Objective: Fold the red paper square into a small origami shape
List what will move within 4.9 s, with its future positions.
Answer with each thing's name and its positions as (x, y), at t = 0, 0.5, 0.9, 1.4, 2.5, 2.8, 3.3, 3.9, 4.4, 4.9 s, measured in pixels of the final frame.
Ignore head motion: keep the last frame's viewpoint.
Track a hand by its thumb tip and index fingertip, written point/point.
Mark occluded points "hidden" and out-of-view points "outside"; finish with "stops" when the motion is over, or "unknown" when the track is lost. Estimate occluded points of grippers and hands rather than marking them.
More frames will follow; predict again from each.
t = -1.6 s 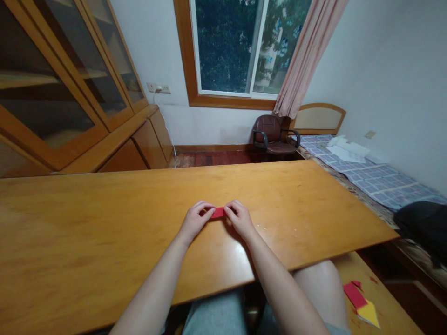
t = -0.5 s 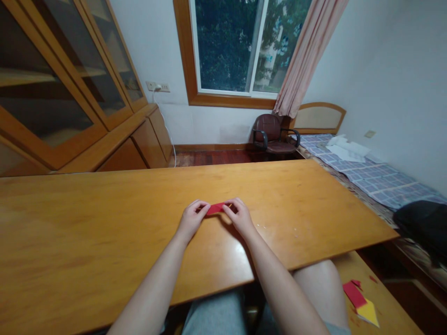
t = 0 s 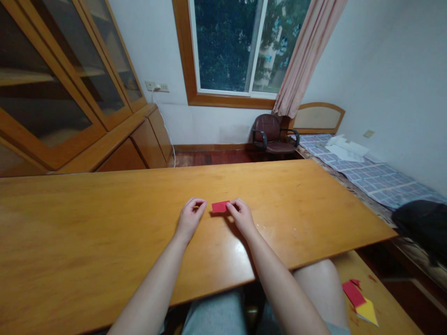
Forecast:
left hand: (206, 204)/(207, 205) (216, 214)/(217, 204) (217, 214)/(218, 205) (215, 212)/(219, 206) (211, 208)/(212, 211) (210, 207)/(211, 206) (212, 210)/(211, 198) (212, 216)/(218, 213) (212, 211)/(214, 209) (213, 212)/(209, 214)
right hand: (228, 204)/(227, 210) (226, 204)/(226, 211) (226, 204)/(226, 212) (225, 205)/(225, 212) (218, 212)/(218, 216) (221, 210)/(223, 217) (224, 210)/(224, 216) (227, 208)/(227, 213) (226, 210)/(221, 206) (220, 211)/(220, 212)

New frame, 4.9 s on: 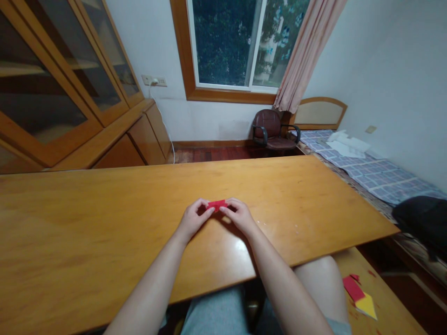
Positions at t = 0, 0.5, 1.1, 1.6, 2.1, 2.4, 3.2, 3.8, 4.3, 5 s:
red origami paper: (217, 205) (217, 207) (217, 211) (217, 211) (217, 213) (218, 215) stops
left hand: (213, 209)/(208, 211) (213, 210)/(216, 205) (215, 210)/(215, 208) (215, 210)/(215, 206) (216, 210)/(216, 212) (217, 212)/(216, 214) (218, 214)/(218, 217) stops
right hand: (221, 208)/(220, 210) (221, 208)/(225, 207) (221, 208)/(225, 207) (221, 208)/(223, 208) (221, 208)/(222, 209) (222, 208)/(224, 200) stops

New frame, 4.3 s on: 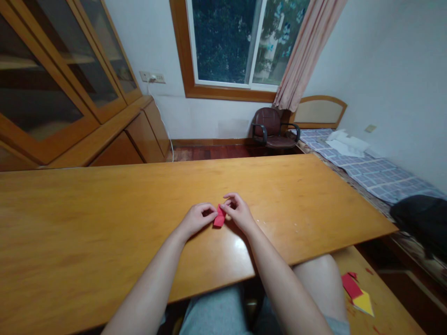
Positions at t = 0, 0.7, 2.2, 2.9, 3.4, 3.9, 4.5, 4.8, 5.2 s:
red origami paper: (220, 217) (220, 216) (217, 207) (217, 206) (213, 202) (212, 201) (220, 211) (222, 208) (223, 208)
left hand: (217, 213)/(217, 217) (217, 213)/(217, 217) (214, 207)/(214, 210) (213, 206)/(213, 208) (211, 203)/(210, 206) (210, 202)/(209, 205) (217, 211)/(216, 214) (218, 213)/(217, 216) (218, 215)/(219, 218)
right hand: (221, 205)/(225, 199) (222, 206)/(225, 199) (220, 206)/(219, 208) (219, 207)/(218, 209) (222, 203)/(221, 207) (219, 208)/(218, 212) (221, 206)/(221, 209) stops

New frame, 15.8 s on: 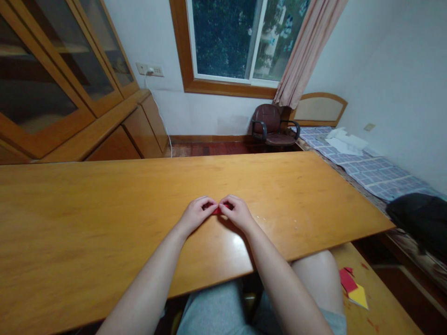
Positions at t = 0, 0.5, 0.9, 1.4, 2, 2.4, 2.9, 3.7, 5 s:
left hand: (217, 206)/(217, 209) (214, 205)/(213, 208) (213, 203)/(212, 205) (214, 204)/(214, 207) (211, 202)/(211, 204) (207, 198)/(206, 200) (214, 202)/(213, 205) (211, 199)/(211, 203) (217, 207)/(218, 197)
right hand: (221, 206)/(220, 209) (223, 204)/(222, 207) (228, 199)/(227, 202) (221, 203)/(220, 207) (227, 199)/(226, 202) (228, 197)/(228, 201) (224, 200)/(223, 204) (227, 198)/(226, 202) (227, 197)/(227, 201)

